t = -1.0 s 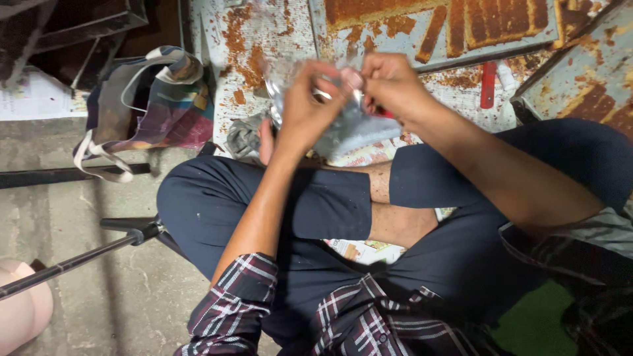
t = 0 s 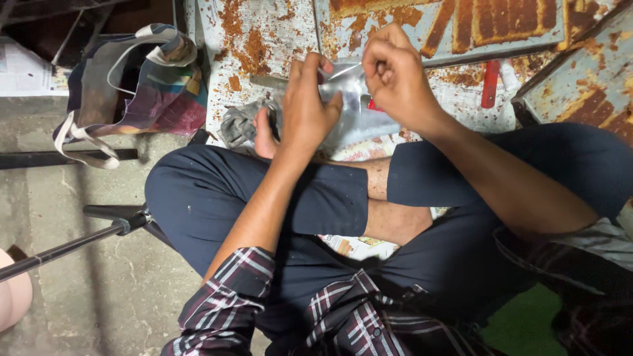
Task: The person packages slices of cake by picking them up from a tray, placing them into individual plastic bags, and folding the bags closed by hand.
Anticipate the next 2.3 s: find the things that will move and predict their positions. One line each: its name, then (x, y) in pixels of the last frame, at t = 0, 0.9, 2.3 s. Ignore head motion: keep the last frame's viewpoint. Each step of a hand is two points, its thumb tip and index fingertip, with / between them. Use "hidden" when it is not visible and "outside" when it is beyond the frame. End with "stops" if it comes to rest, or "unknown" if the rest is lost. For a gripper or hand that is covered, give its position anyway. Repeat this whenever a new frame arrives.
clear plastic bag: (321, 79) (297, 58) (285, 60)
yellow-brown cake slice: (564, 22) (564, 22) (295, 65)
left hand: (333, 91)/(324, 69) (318, 81)/(301, 51) (338, 69)/(335, 57)
right hand: (369, 73)/(370, 73) (395, 31)/(404, 30) (339, 81)/(341, 71)

